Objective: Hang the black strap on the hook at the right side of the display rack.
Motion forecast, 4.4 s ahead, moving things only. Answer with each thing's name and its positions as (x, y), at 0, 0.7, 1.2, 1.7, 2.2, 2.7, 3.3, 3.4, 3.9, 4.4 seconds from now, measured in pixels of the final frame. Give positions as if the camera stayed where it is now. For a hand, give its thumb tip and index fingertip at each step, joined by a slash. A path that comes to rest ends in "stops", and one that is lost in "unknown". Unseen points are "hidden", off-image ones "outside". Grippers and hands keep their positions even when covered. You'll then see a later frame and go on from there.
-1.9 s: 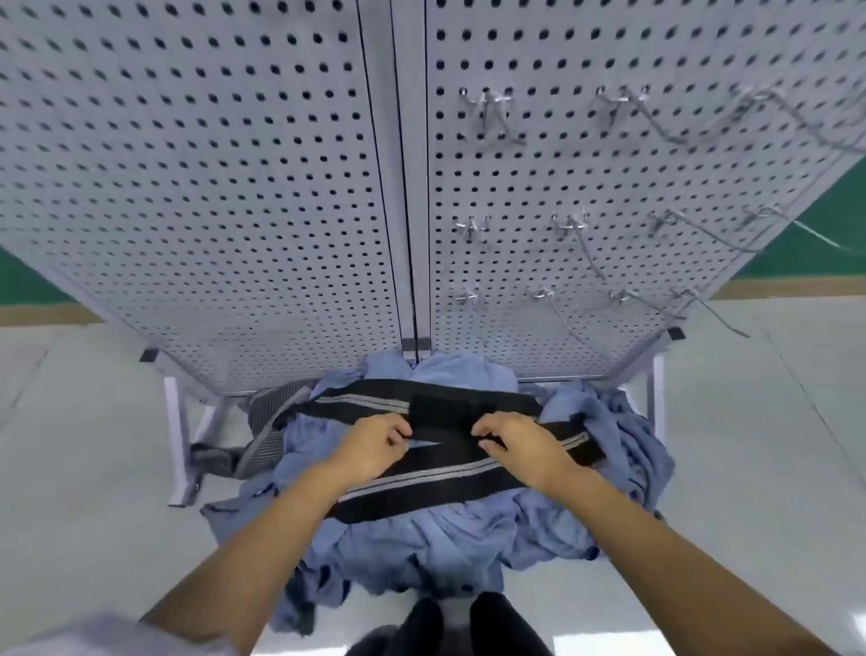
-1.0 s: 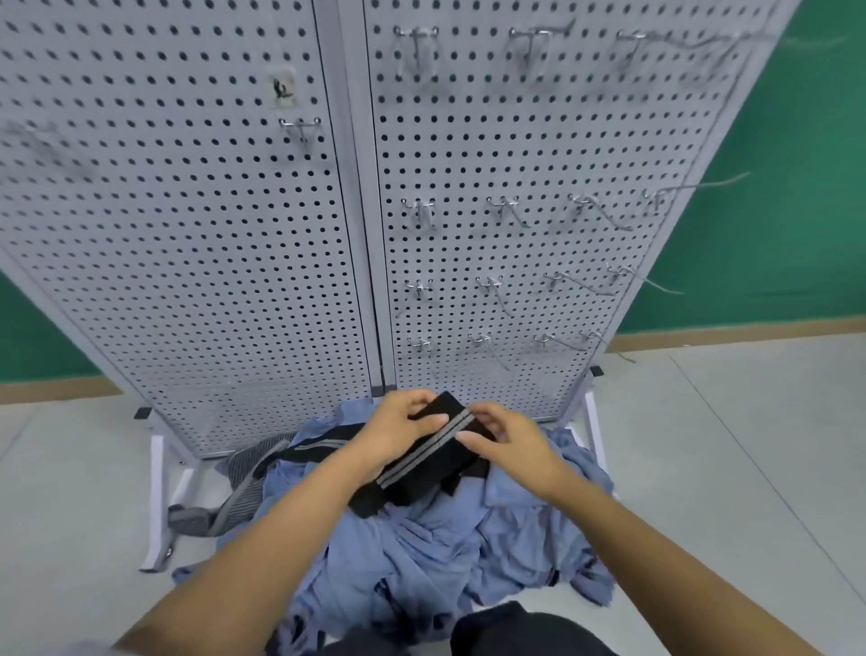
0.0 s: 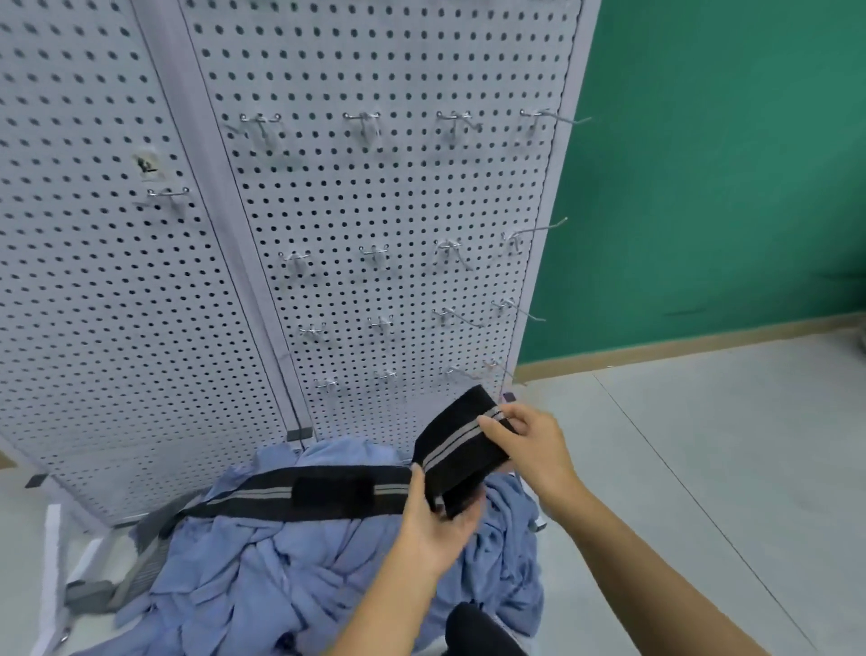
black strap with grey stripes: (460, 446) (516, 382) (512, 411) (505, 427) (505, 424) (542, 394) (504, 412) (494, 401) (509, 390) (520, 406)
left hand: (427, 458)/(462, 467) (495, 405)/(498, 402) (495, 423)/(501, 434) (468, 438)/(470, 433) (495, 389)/(492, 391) (506, 427)/(508, 435) (495, 425)/(542, 449) (484, 417)/(502, 421) (496, 410)/(499, 412) (508, 424)/(513, 416)
right hand: (481, 420)/(482, 426) (559, 349)/(557, 355) (568, 410)/(556, 423) (549, 448)/(554, 441) (518, 440)/(530, 423) (605, 375)/(584, 359) (549, 363)/(547, 361) (562, 369)/(557, 370) (565, 362)/(558, 365) (568, 387)/(557, 383)

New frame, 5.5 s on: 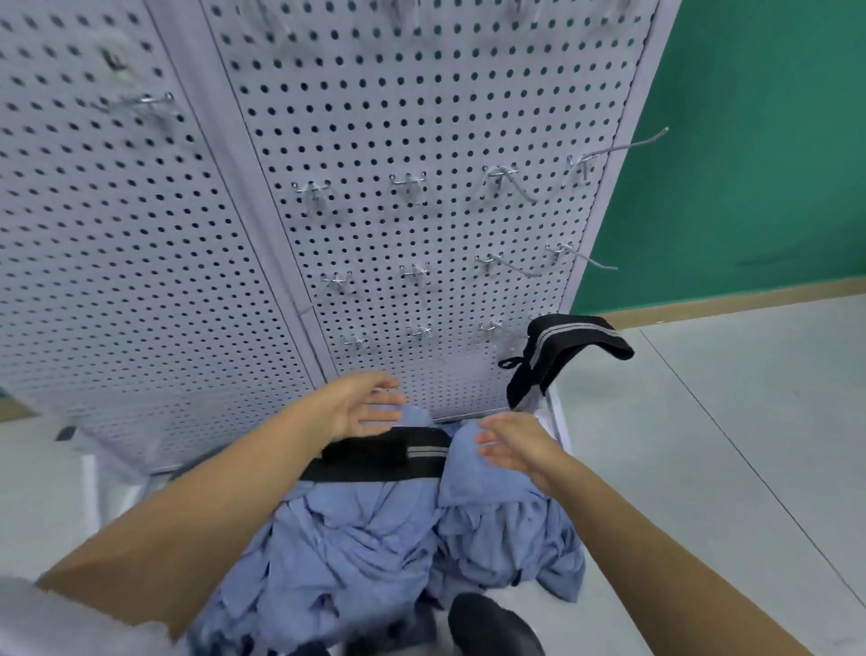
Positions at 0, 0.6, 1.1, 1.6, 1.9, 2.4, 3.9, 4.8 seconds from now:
black strap with grey stripes: (372, 457) (358, 458) (356, 435) (448, 451) (462, 433) (494, 395) (528, 434) (506, 338)
left hand: (394, 379)/(404, 390) (348, 445)/(348, 427) (364, 398)/(369, 401) (382, 421)/(391, 409) (423, 426)/(431, 441) (382, 447)/(379, 453) (509, 415)/(513, 411) (473, 342)/(479, 348)
right hand: (483, 424)/(480, 428) (385, 449)/(386, 427) (382, 384)/(382, 389) (463, 395)/(460, 387) (482, 389)/(474, 383) (526, 332)/(520, 324) (576, 369)/(574, 359) (550, 299)/(561, 284)

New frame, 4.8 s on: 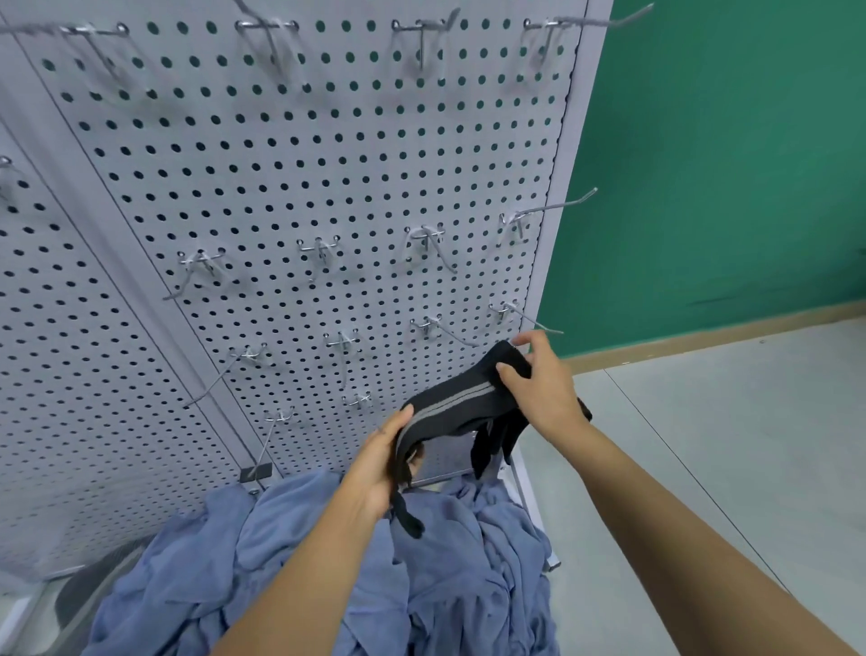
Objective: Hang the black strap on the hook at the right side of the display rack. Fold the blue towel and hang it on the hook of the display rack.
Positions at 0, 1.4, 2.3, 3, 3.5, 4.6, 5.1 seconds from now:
black strap with grey stripes: (453, 408) (480, 435) (488, 432) (451, 460) (438, 507) stops
blue towel: hidden hidden hidden hidden (241, 619) outside outside
left hand: (418, 413)/(425, 419) (469, 411)/(482, 387) (483, 398)/(486, 396) (401, 435)/(402, 447) (182, 621)/(189, 625) (32, 533)/outside unknown
right hand: (500, 363)/(511, 345) (518, 410)/(516, 386) (549, 374)/(543, 390) (456, 450)/(440, 440) (307, 584)/(293, 577) (155, 392)/(114, 403) outside

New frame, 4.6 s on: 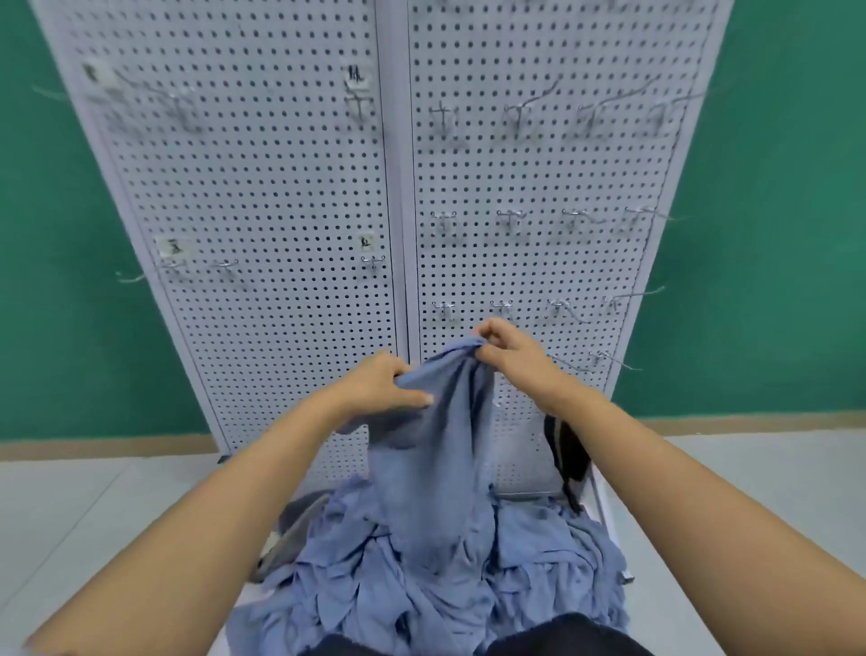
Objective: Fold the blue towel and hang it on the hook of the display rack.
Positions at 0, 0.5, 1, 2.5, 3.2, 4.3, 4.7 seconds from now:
blue towel: (433, 453) (448, 445) (447, 428) (443, 390) (437, 420) (429, 409) (444, 461)
left hand: (435, 393)/(400, 393) (389, 280)/(419, 289) (419, 386)/(431, 387) (297, 282)/(303, 292) (321, 338)/(322, 328) (301, 336)/(309, 339) (402, 375)/(400, 377)
right hand: (475, 350)/(471, 349) (444, 346)/(440, 357) (492, 305)/(485, 313) (552, 273)/(551, 278) (547, 331)/(551, 319) (553, 324)/(545, 330) (468, 367)/(472, 368)

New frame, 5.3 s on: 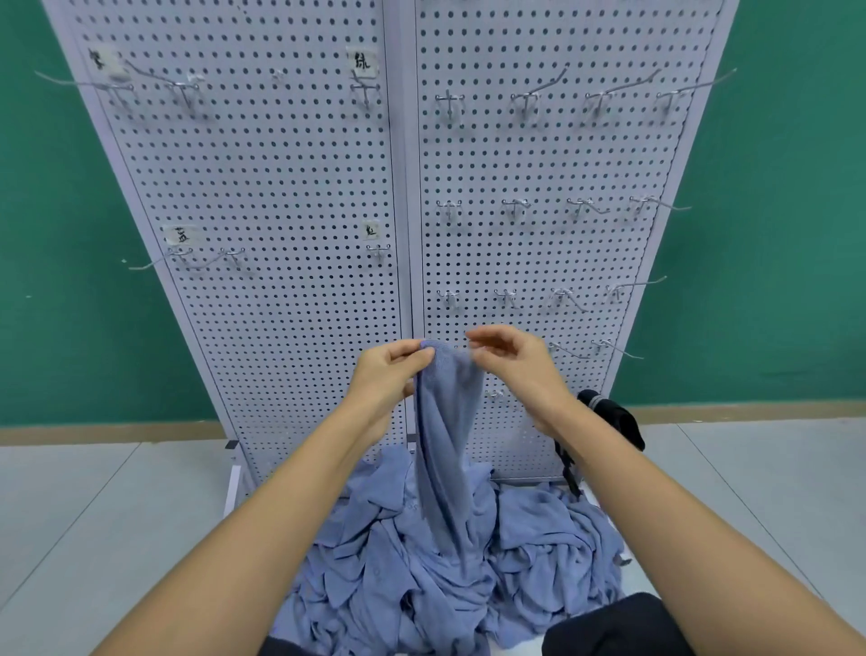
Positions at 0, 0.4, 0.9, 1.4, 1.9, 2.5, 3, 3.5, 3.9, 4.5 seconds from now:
blue towel: (447, 433) (440, 421) (453, 412) (512, 351) (509, 427) (521, 449) (495, 428) (500, 413) (507, 412) (514, 410)
left hand: (431, 352)/(438, 348) (438, 346)/(439, 335) (418, 409)/(404, 405) (434, 415)/(445, 416) (405, 406)/(420, 399) (442, 446)/(440, 450) (440, 468)/(444, 466) (462, 444)/(452, 446) (512, 447)/(486, 417) (490, 422)/(488, 382)
right hand: (472, 355)/(465, 335) (450, 349)/(459, 346) (451, 307)/(469, 319) (559, 256)/(549, 275) (600, 377)/(585, 372) (593, 438)/(594, 440) (532, 379)/(539, 395) (547, 400)/(540, 382) (515, 431)/(517, 398) (533, 434)/(536, 426)

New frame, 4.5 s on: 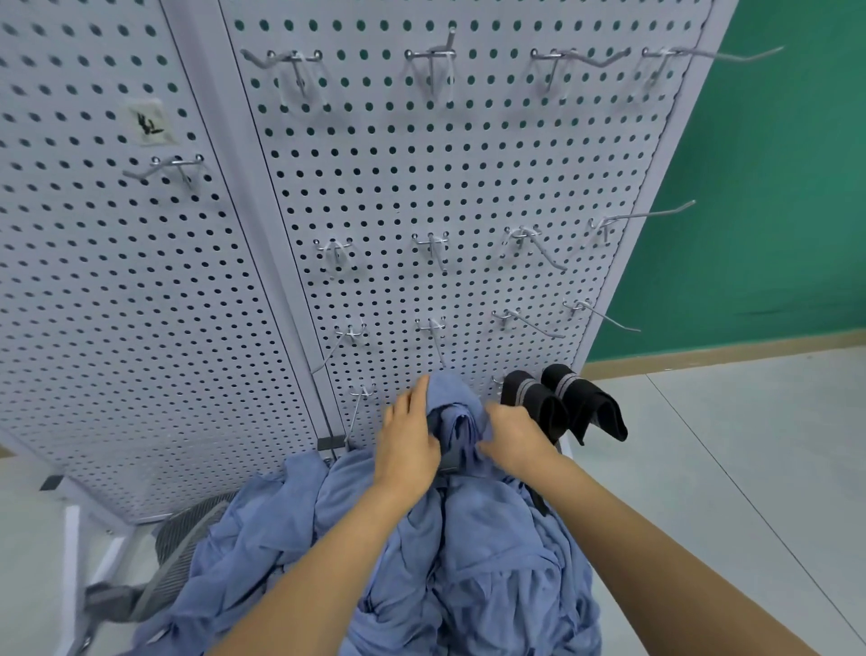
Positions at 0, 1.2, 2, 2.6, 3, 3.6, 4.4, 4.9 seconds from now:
blue towel: (456, 413) (456, 456) (456, 456) (456, 456) (456, 456) (456, 456) hidden hidden
blue towel: hidden (342, 603) (322, 541) (268, 486) (325, 576) (302, 502) (318, 561) (340, 528)
left hand: (424, 427)/(420, 370) (295, 599)/(314, 584) (286, 399)/(291, 418) (327, 534)/(276, 411) (270, 339)/(315, 354) (173, 399)/(193, 272) (102, 321)/(118, 342) (85, 392)/(106, 314)
right hand: (484, 438)/(488, 424) (370, 616)/(385, 617) (338, 427)/(350, 432) (256, 30)/(217, 19) (310, 245)/(335, 312) (408, 228)/(389, 252) (440, 300)/(453, 312) (553, 291)/(544, 264)

